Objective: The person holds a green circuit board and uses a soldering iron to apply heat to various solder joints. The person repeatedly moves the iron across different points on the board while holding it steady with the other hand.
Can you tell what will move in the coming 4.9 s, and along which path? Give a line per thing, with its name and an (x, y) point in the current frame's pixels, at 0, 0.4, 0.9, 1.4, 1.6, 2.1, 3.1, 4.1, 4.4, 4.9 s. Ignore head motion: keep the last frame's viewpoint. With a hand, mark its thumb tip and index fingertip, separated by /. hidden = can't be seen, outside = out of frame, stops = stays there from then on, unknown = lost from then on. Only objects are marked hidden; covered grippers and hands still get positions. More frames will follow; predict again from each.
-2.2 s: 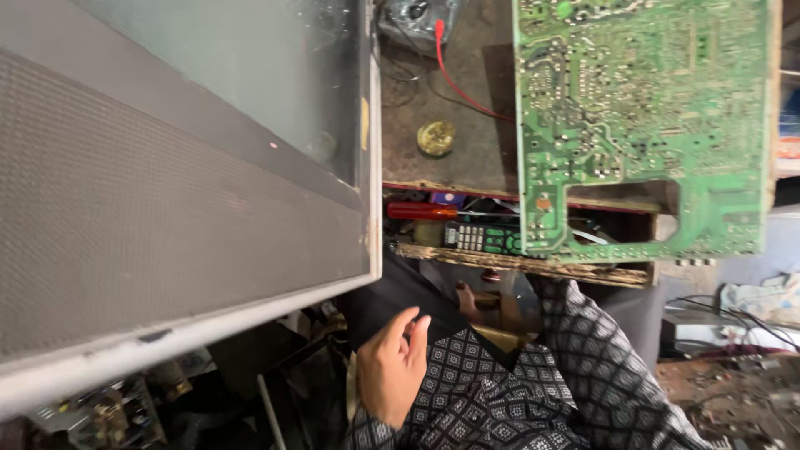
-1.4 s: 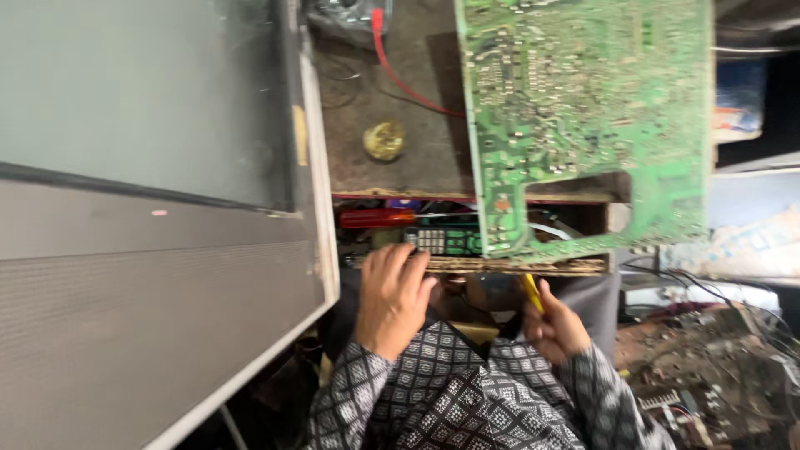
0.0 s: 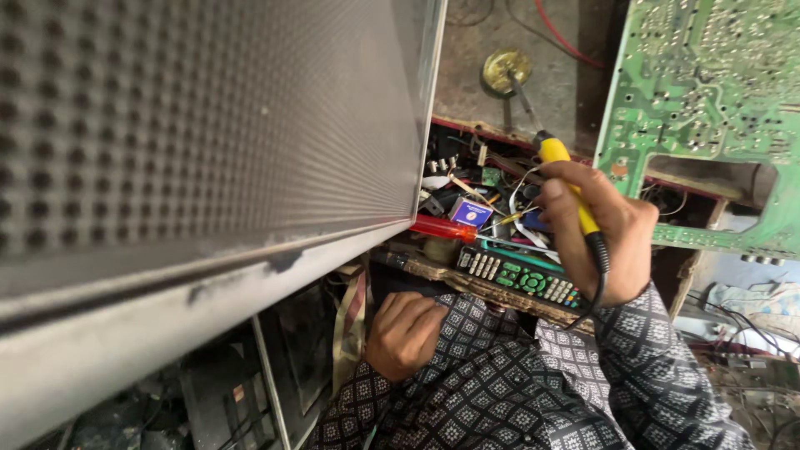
green circuit board: (722, 81) (722, 81) (722, 81) (722, 81) (722, 81) (760, 55) (757, 62) (756, 72) (771, 56) (768, 57)
yellow-handled soldering iron: (554, 153) (684, 258) outside outside outside outside (704, 255) (689, 248) (680, 238) (693, 233)
wooden drawer full of tools: (531, 231) (531, 231) (559, 218) (598, 185) stops
left hand: (437, 311)/(440, 305) (453, 316)/(455, 313) (498, 262)/(482, 262) (557, 173)/(547, 165) (572, 142)/(567, 132) (610, 109)/(600, 111) (605, 109)/(594, 123) (609, 120)/(593, 135) (619, 105)/(606, 119) (626, 99)/(610, 115)
right hand: (554, 180)/(547, 167) (671, 319)/(679, 289) outside outside outside outside (717, 300)/(740, 265) (681, 289)/(709, 249) (682, 279)/(698, 249) (692, 271)/(713, 239)

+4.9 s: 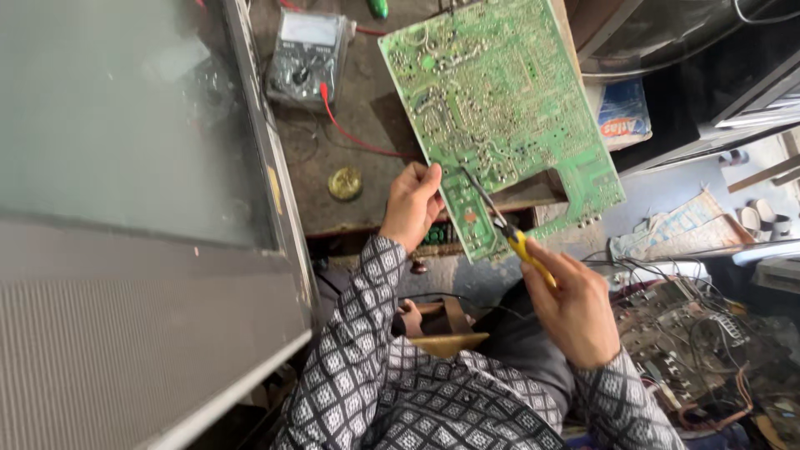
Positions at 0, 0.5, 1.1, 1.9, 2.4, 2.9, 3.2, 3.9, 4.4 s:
yellow-handled soldering iron: (515, 239) (564, 267) (531, 253) (520, 244) (520, 247) (522, 246) (519, 245) (526, 247) (521, 242)
right hand: (527, 266)/(529, 237) (573, 280)/(556, 270) (546, 286)/(546, 259) (532, 271)/(537, 239) (533, 272)/(538, 244) (536, 269)/(539, 240) (533, 272)/(536, 242) (539, 271)/(545, 242) (534, 272)/(537, 239)

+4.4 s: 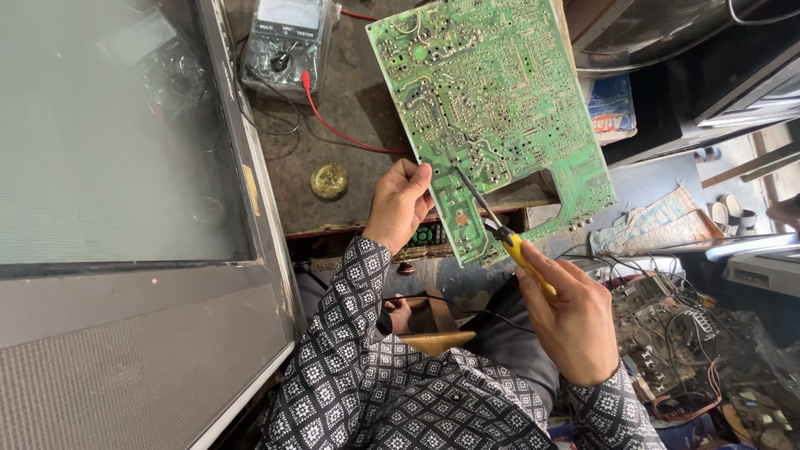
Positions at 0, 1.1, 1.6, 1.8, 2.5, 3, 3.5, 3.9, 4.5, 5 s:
green circuit board: (489, 112) (489, 111) (489, 112) (489, 112) (488, 112) (488, 113) (488, 112) (487, 112) (487, 116) (480, 130)
yellow-handled soldering iron: (511, 243) (506, 247) (508, 245) (511, 244) (514, 244) (510, 243) (511, 244) (510, 244) (505, 253) (506, 272)
left hand: (424, 166)/(421, 177) (422, 166)/(420, 177) (424, 167)/(421, 177) (424, 166)/(421, 178) (426, 167)/(422, 177) (424, 166)/(422, 177) (425, 167)/(422, 177) (425, 166)/(422, 178) (421, 168)/(419, 184) (419, 191)/(412, 208)
right hand: (524, 274)/(528, 240) (518, 272)/(521, 244) (523, 272)/(525, 243) (527, 269)/(527, 241) (530, 270)/(532, 240) (526, 270)/(526, 241) (528, 271)/(528, 243) (526, 272)/(529, 242) (521, 283)/(524, 253) (521, 303)/(522, 270)

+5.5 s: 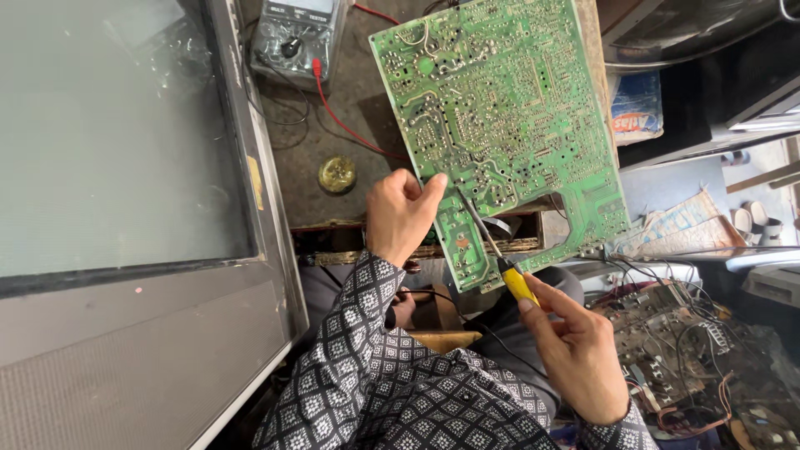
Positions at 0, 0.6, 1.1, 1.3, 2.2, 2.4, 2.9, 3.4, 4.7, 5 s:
yellow-handled soldering iron: (511, 275) (612, 234) (554, 253) (537, 259) (634, 112) (702, 77) (574, 63) hidden (574, 262) (540, 242)
left hand: (440, 178)/(416, 206) (441, 173)/(411, 204) (439, 177)/(412, 203) (442, 179)/(415, 202) outside/(10, 296) (53, 340)/(70, 290) (151, 291)/(104, 266) (164, 334)/(141, 307) (409, 183)/(400, 171) (421, 161)/(415, 171)
right hand: (525, 308)/(526, 277) (619, 285)/(627, 262) (575, 304)/(567, 271) (562, 287)/(565, 268) (609, 147)/(614, 122) (662, 107)/(673, 74) (547, 122)/(550, 94) unknown

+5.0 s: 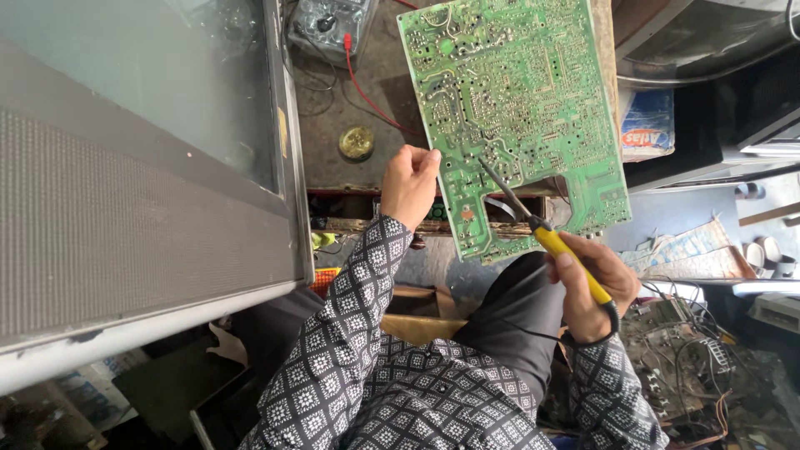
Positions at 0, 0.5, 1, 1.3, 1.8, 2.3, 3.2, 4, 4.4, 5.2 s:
yellow-handled soldering iron: (542, 233) (537, 238) (530, 236) (540, 227) (539, 230) (533, 233) (526, 238) (538, 234) (525, 242) (524, 240)
left hand: (435, 152)/(428, 162) (435, 154)/(426, 164) (436, 153)/(431, 167) (434, 147)/(448, 157) (431, 153)/(436, 159) stops
right hand: (566, 252)/(565, 236) (556, 256)/(555, 238) (544, 260)/(548, 238) (561, 250)/(559, 229) (562, 250)/(558, 232) (553, 251)/(551, 234) (543, 260)/(544, 242) (564, 256)/(557, 238) (542, 264)/(543, 244) (544, 262)/(543, 243)

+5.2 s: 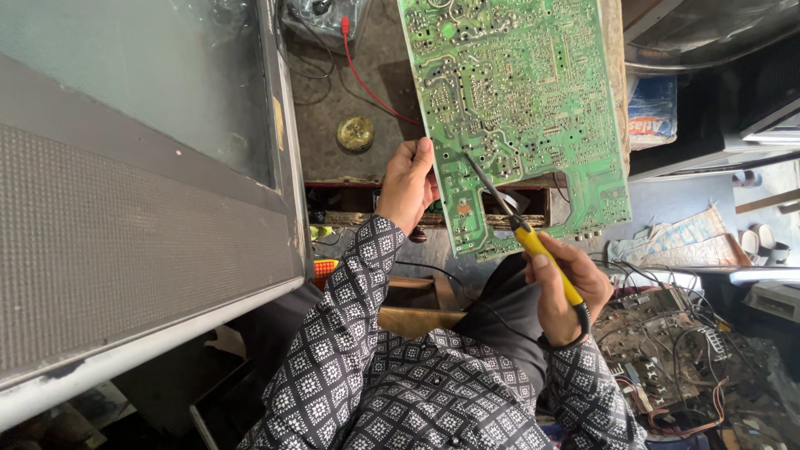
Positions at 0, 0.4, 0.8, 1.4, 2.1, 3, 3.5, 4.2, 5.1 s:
right hand: (544, 255)/(544, 236) (552, 252)/(546, 234) (545, 253)/(543, 236) (535, 258)/(538, 237) (535, 259)/(538, 238) (535, 257)/(537, 238) (556, 249)/(553, 231) (543, 255)/(546, 234) (522, 266)/(528, 241)

